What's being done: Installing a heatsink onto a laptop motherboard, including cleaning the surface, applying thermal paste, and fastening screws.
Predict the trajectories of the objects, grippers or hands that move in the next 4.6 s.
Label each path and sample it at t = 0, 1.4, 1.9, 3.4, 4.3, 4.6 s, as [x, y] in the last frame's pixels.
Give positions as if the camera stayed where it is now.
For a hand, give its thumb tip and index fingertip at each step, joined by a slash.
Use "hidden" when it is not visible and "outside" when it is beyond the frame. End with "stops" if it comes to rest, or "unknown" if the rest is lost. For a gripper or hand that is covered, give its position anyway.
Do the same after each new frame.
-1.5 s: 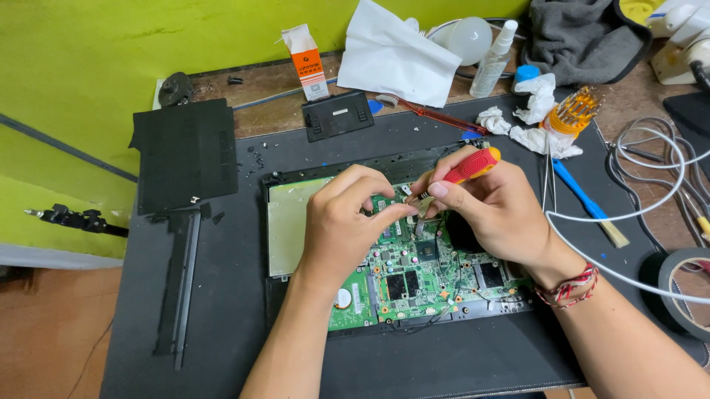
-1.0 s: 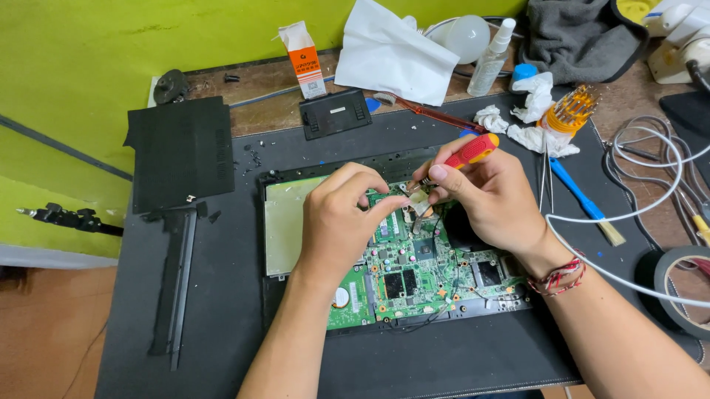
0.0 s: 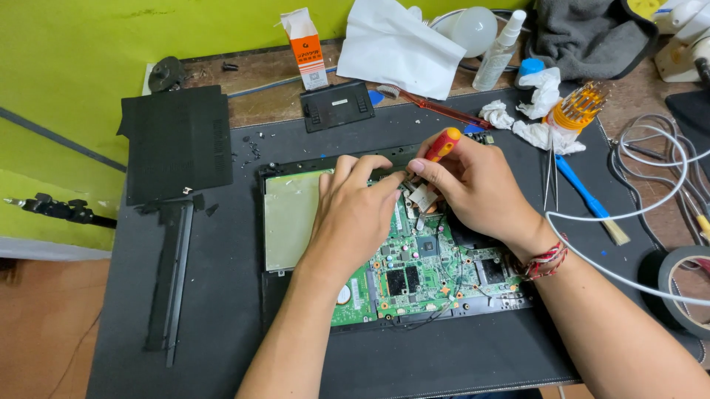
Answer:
red and yellow screwdriver: [439, 147] [433, 138] [437, 138] [420, 156] [408, 157] [411, 163]
left hand: [394, 192]/[403, 185] [396, 202]/[405, 196] [403, 203]/[406, 190] stops
right hand: [413, 165]/[416, 162] [405, 156]/[414, 155] [406, 157]/[413, 155] [418, 154]/[411, 131] [407, 164]/[398, 141] [412, 162]/[399, 136]

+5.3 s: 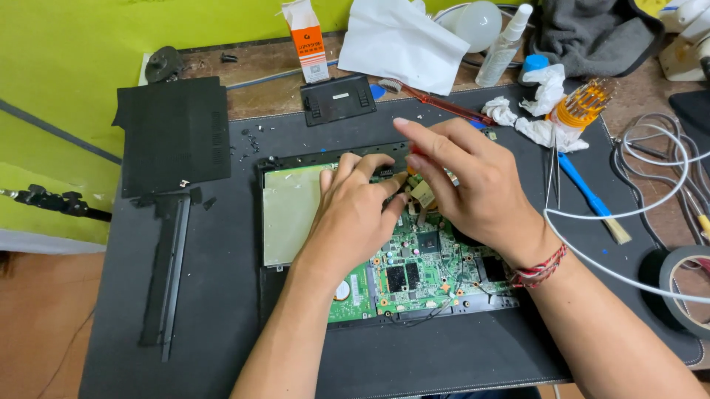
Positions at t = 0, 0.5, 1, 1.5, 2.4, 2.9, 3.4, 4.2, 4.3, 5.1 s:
red and yellow screwdriver: [416, 155] [418, 154] [417, 156] [412, 159] [410, 162] [419, 155] [517, 112] [498, 138] [499, 138] [510, 136]
left hand: [404, 198]/[403, 185] [404, 198]/[405, 185] [403, 198]/[404, 183] [404, 198]/[403, 184] [402, 199]/[403, 182] [402, 198]/[401, 183] [363, 162]/[368, 144] [214, 153]/[223, 139] [224, 154]/[229, 140] [289, 94]/[291, 94]
right hand: [415, 156]/[401, 124] [423, 151]/[408, 123] [409, 158]/[402, 128] [416, 154]/[407, 119] [420, 156]/[400, 129] [413, 155]/[410, 132] [533, 92]/[545, 93] [512, 108]/[511, 104] [518, 105]/[517, 100] [526, 111]/[529, 101]

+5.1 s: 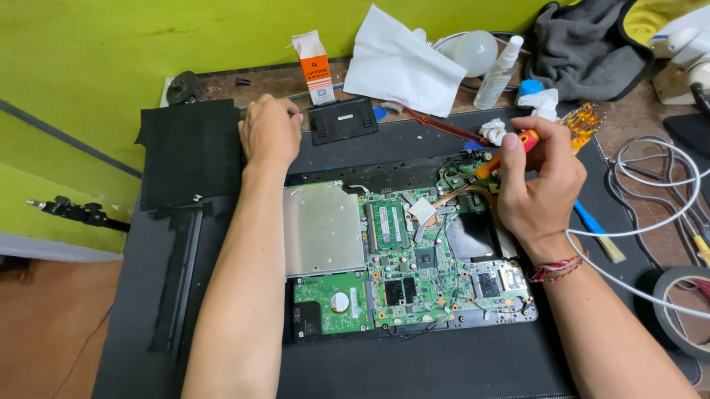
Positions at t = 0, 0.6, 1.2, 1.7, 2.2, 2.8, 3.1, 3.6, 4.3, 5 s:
red and yellow screwdriver: [499, 158] [490, 163] [496, 156] [467, 181] [459, 183] [462, 187] [451, 192] [494, 200] hidden hidden
tiny screw: hidden hidden hidden [400, 146] [396, 152] [401, 156] [409, 161] hidden hidden hidden
left hand: [296, 115]/[299, 115] [276, 142]/[282, 144] [318, 107]/[318, 90] [390, 148]/[396, 136] [389, 151]/[398, 138] [397, 155]/[406, 146] [403, 160]/[411, 149] [430, 177]/[429, 174] [445, 218]/[453, 211] [445, 225]/[450, 221]
right hand: [512, 137]/[516, 127] [502, 140]/[506, 131] [508, 137]/[516, 127] [461, 190]/[501, 184] [456, 192]/[491, 188] [452, 181]/[450, 165] [445, 187]/[433, 169] [464, 194]/[435, 176] [495, 199]/[459, 194] [489, 212]/[453, 209]

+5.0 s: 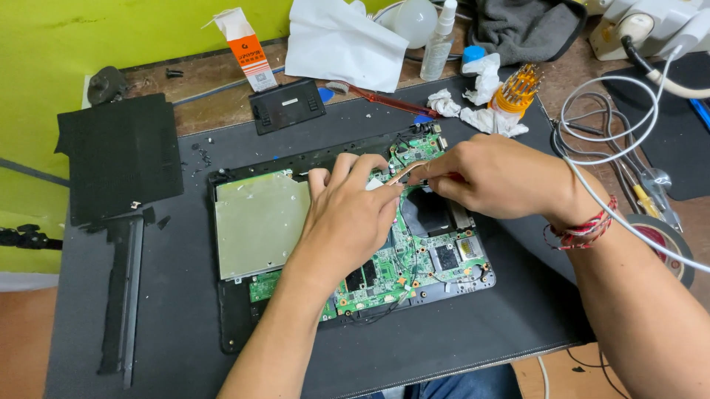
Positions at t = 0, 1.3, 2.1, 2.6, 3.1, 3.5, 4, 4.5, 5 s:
red and yellow screwdriver: hidden [407, 145] [415, 159] [440, 143] [446, 160] [450, 159] [461, 147] [473, 134] [486, 118]
left hand: [395, 201]/[401, 196] [392, 202]/[394, 201] [392, 199]/[399, 202] [395, 198]/[402, 197] [396, 192]/[404, 194] [393, 193]/[402, 191] [391, 193]/[403, 190] [391, 192]/[401, 189] [389, 194]/[393, 178]
right hand: [437, 183]/[403, 184] [405, 164]/[401, 160] [415, 153]/[391, 123] [436, 132]/[450, 116] [426, 165]/[424, 151] [428, 164]/[431, 160] [430, 164]/[432, 159] [431, 164]/[432, 158] [475, 132]/[462, 105]

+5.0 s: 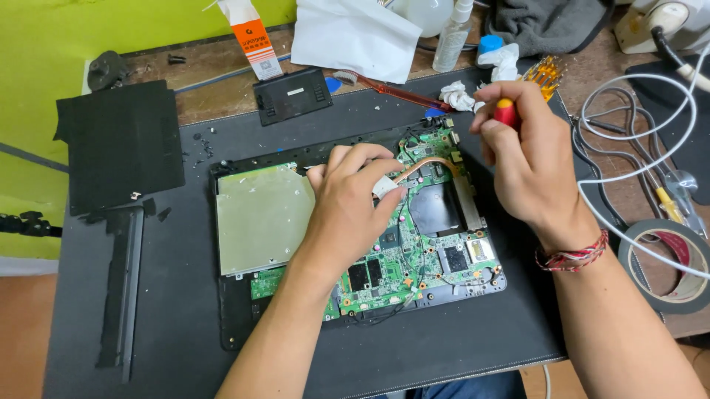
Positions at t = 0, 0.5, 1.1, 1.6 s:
red and yellow screwdriver: [504, 114] [451, 148] [452, 133] [450, 132]
left hand: [396, 191]/[401, 175] [358, 163]/[366, 153] [375, 172]/[382, 164] [371, 176]/[361, 157]
right hand: [491, 128]/[478, 99] [434, 163]/[430, 129] [437, 137]/[460, 115] [432, 133]/[453, 115]

